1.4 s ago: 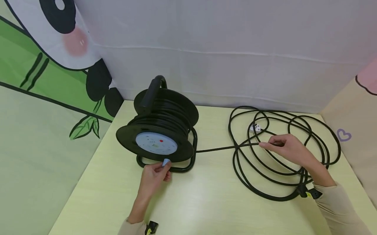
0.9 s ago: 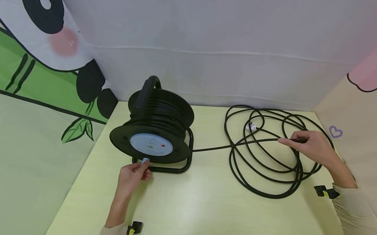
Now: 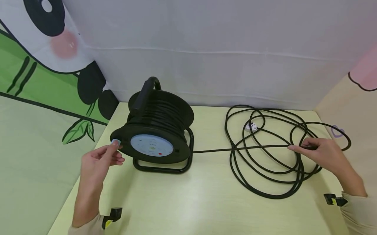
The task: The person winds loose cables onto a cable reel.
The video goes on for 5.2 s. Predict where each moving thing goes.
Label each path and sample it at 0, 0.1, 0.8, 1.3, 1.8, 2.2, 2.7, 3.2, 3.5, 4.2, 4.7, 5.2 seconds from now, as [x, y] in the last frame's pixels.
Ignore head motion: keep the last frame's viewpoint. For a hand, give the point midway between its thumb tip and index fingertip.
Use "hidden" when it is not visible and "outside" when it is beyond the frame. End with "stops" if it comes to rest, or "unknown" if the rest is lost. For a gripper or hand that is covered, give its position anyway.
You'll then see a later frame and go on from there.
left hand: [117, 144] [117, 143] [129, 137] [147, 139] [165, 144] [179, 151] [183, 162] [176, 167] [164, 167] [135, 161] [123, 154] [117, 144]
right hand: [291, 150] [289, 150] [270, 152] [259, 155] [247, 155] [242, 156] [241, 155] [259, 145] [289, 143] [303, 150] [291, 147] [278, 147]

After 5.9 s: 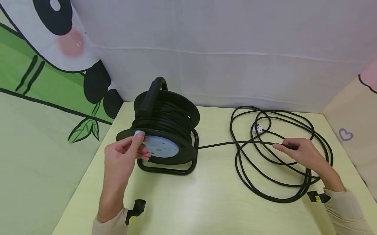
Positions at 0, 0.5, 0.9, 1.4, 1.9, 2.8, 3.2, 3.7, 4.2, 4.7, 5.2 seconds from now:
left hand: [140, 137] [166, 143] [184, 152] [186, 167] [176, 168] [147, 163] [136, 158] [125, 150] [125, 144] [135, 140] [148, 140]
right hand: [275, 150] [267, 153] [260, 156] [244, 159] [241, 155] [279, 145] [288, 145] [293, 146] [290, 147] [284, 147] [281, 149]

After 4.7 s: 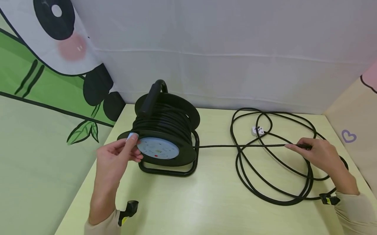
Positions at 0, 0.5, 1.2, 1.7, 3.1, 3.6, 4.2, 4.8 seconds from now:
left hand: [134, 140] [148, 140] [170, 147] [188, 160] [146, 165] [130, 158] [122, 152] [120, 145]
right hand: [286, 149] [283, 150] [277, 151] [271, 153] [288, 155] [296, 155] [286, 156] [277, 154]

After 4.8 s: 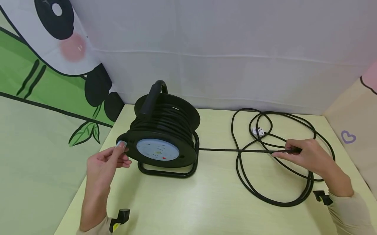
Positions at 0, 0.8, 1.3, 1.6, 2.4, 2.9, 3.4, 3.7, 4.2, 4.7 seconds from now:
left hand: [122, 147] [141, 141] [155, 144] [159, 146] [174, 155] [189, 165] [186, 172] [178, 174] [167, 172] [150, 167]
right hand: [276, 155] [258, 156] [250, 154] [248, 144] [252, 125] [290, 126] [304, 131] [301, 135] [293, 140] [291, 142]

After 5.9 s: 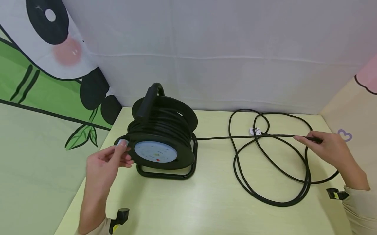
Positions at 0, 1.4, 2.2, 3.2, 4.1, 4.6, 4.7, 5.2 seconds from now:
left hand: [124, 146] [181, 162] [184, 173] [163, 174] [157, 173] [137, 166] [131, 163] [117, 151]
right hand: [296, 142] [264, 148] [256, 149] [265, 137] [280, 122] [297, 127] [298, 129] [301, 137]

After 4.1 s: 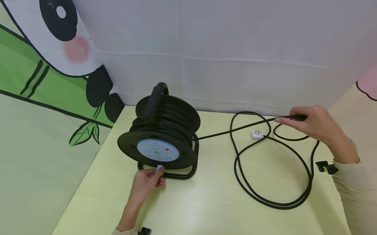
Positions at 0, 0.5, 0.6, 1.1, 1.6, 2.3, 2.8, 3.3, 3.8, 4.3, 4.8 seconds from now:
black cable with white plug: [274, 154] [277, 154] [277, 154] [276, 154] [276, 154] [276, 155] [275, 158] [275, 159] [275, 160] [283, 164] [283, 165]
left hand: [159, 171] [140, 164] [134, 161] [121, 149] [127, 142] [150, 144] [171, 151] [186, 161] [187, 171] [177, 174] [172, 173]
right hand: [281, 125] [298, 130] [298, 132] [301, 140] [289, 147] [272, 152] [262, 153] [250, 155] [246, 158] [255, 153] [265, 152]

